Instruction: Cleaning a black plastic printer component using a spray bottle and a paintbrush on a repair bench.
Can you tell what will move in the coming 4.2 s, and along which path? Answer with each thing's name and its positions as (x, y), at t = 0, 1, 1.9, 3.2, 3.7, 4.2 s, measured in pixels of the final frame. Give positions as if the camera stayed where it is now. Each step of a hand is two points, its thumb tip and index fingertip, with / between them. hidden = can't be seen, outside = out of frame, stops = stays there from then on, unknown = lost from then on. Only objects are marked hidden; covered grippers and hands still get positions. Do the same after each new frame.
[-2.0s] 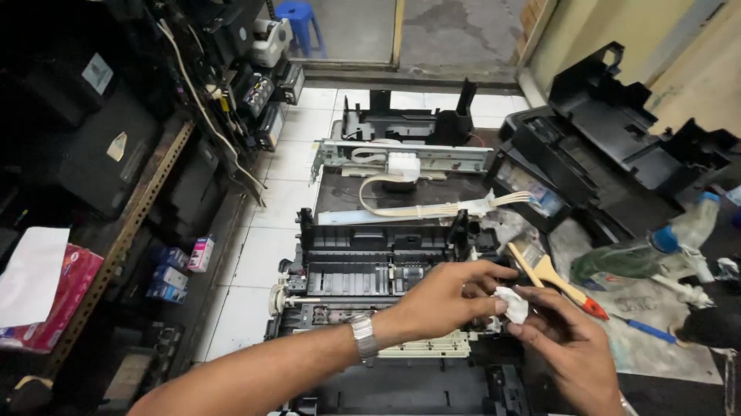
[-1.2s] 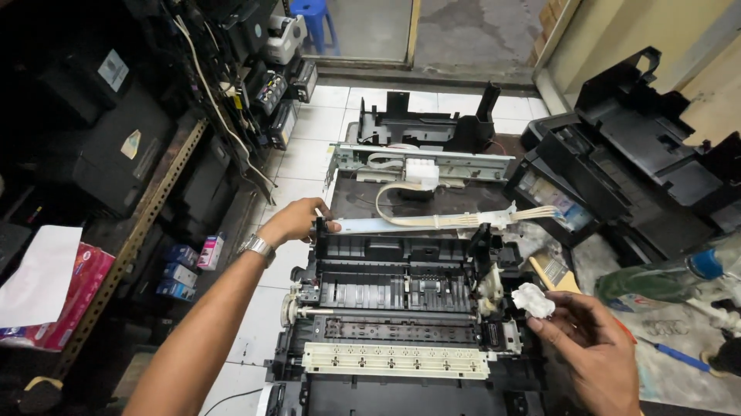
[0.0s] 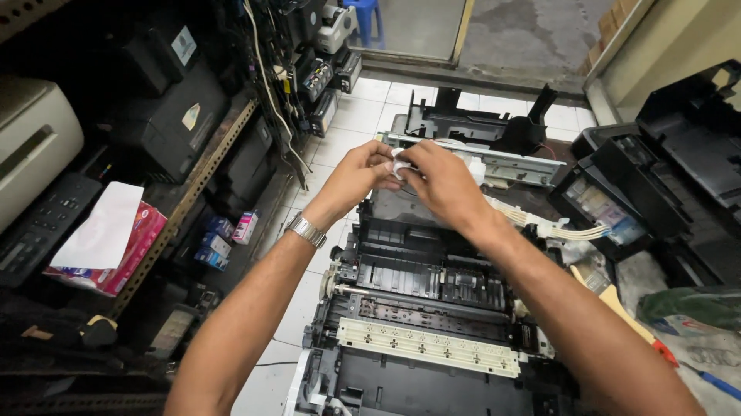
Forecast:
crumpled white tissue: (399, 164) (434, 182) (402, 173) (399, 162) hidden hidden
flat metal strip with white ink tubes: (480, 199) (458, 190) (483, 198) (474, 195) (453, 181) (458, 183)
right hand: (401, 174)/(400, 161) (444, 193)/(439, 194) (412, 179)/(408, 177) (395, 175)/(395, 164) (459, 196)/(460, 196) (465, 198)/(461, 202)

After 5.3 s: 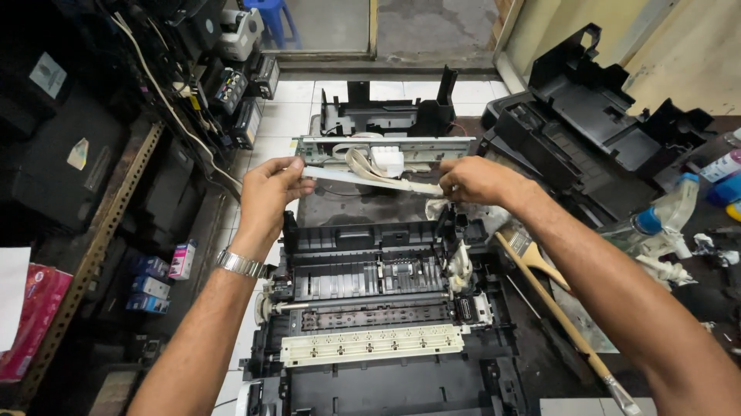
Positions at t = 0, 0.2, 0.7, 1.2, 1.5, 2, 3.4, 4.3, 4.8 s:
crumpled white tissue: hidden hidden (454, 170) (425, 188) (431, 181) (322, 175) hidden (557, 252) (555, 258)
flat metal strip with white ink tubes: (388, 183) (385, 182) (394, 191) (396, 197) (393, 192) (385, 191) (389, 193) (391, 205) (391, 205)
left hand: (300, 160)/(300, 161) (299, 162)/(299, 163) (303, 183)/(305, 158) (309, 190)/(320, 170) (308, 189)/(315, 168) (307, 190)/(308, 160) (330, 207)/(321, 191) (285, 123)/(284, 130) (336, 142)/(348, 135)
right hand: (448, 198)/(449, 197) (463, 208)/(464, 202) (452, 176)/(451, 166) (428, 189)/(419, 186) (434, 181)/(430, 179) (332, 184)/(329, 175) (559, 257)/(549, 243) (552, 264)/(558, 281) (596, 333)/(599, 329)

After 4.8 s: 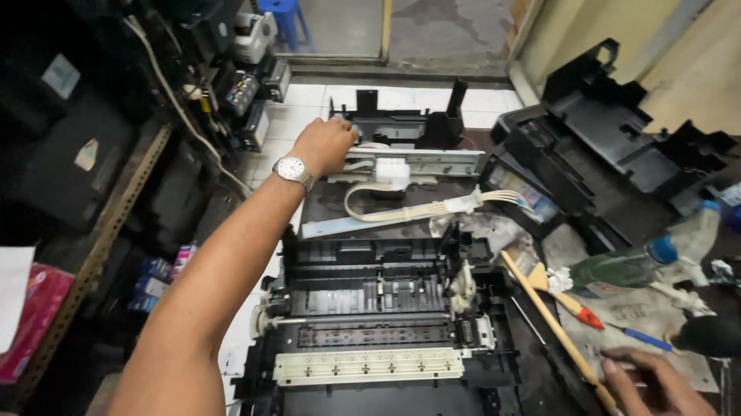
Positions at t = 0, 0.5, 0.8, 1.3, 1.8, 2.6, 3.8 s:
metal carriage rail with white ink dampers: (394, 164) (393, 163) (393, 164) (394, 163) (393, 158) (392, 144) (396, 176)
left hand: (339, 150)/(351, 144) (344, 148)/(363, 143) (338, 152)/(342, 148) (348, 157)/(345, 151) (351, 149)/(339, 148) (338, 135)/(330, 140) (352, 170)/(345, 166)
right hand: (599, 361)/(602, 357) (628, 400)/(629, 396) (615, 391)/(622, 385) (604, 384)/(607, 377) (582, 348)/(576, 342) (575, 354)/(566, 352) (619, 379)/(609, 377)

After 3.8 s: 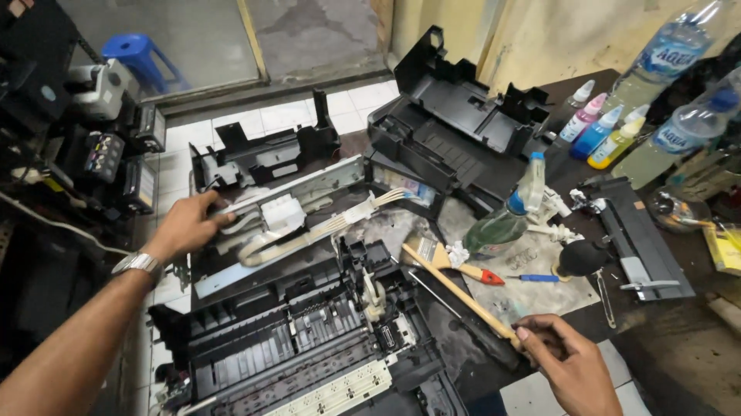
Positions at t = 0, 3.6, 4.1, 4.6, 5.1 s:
black plastic panel with gray slider: (636, 237) (637, 225) outside (679, 250) (537, 262)
right hand: (523, 329)/(517, 329) (670, 238)/(679, 239) outside (637, 322)/(661, 320) (519, 337)/(524, 313)

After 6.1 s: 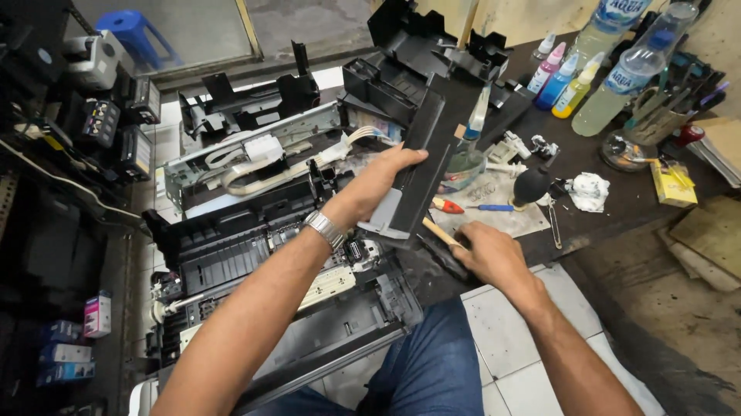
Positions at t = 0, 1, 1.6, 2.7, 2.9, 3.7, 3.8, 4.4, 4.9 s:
long wooden-handled paintbrush: (457, 246) (514, 255) (554, 174) outside (740, 399) outside outside outside outside
black plastic panel with gray slider: (423, 162) (535, 181) (532, 208) (581, 203) (568, 202) (573, 201) (574, 201) (592, 191) (584, 201)
left hand: (427, 160)/(437, 150) (529, 165)/(547, 190) (531, 173)/(557, 204) (562, 180)/(595, 212) (554, 175)/(586, 217) (551, 184)/(582, 218) (558, 188)/(567, 192) (559, 179)/(597, 207) (558, 189)/(570, 194)
right hand: (450, 247)/(458, 241) (508, 267)/(517, 264) (561, 196)/(566, 197) (633, 310)/(628, 312) (670, 342)/(669, 345) (640, 301)/(625, 296) (665, 291)/(660, 286) (634, 300)/(628, 300) (665, 276)/(668, 271)

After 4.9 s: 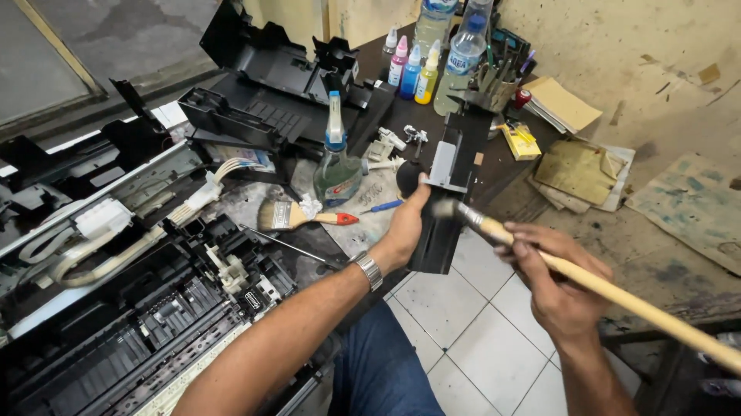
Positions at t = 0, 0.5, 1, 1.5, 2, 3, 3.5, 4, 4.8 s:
long wooden-handled paintbrush: (602, 288) (591, 341) (589, 318) (584, 325) (593, 317) (560, 291) (559, 319) (576, 257) (515, 294)
black plastic panel with gray slider: (450, 185) (448, 179) (433, 171) (443, 177) (445, 183) (447, 226) (441, 253) (393, 248) (459, 268)
left hand: (425, 181)/(439, 179) (419, 167)/(460, 188) (406, 162)/(452, 184) (424, 172)/(444, 171) (426, 174)/(457, 187) (440, 190)/(457, 199) (444, 216)/(458, 233) (405, 253)/(415, 231) outside
right hand: (516, 244)/(518, 238) (499, 301)/(493, 299) (535, 289)/(523, 288) (502, 290)/(495, 282) (545, 301)/(535, 291) (527, 249)/(518, 236) (525, 269)/(519, 265) (514, 257)/(504, 250) (509, 248)/(517, 291)

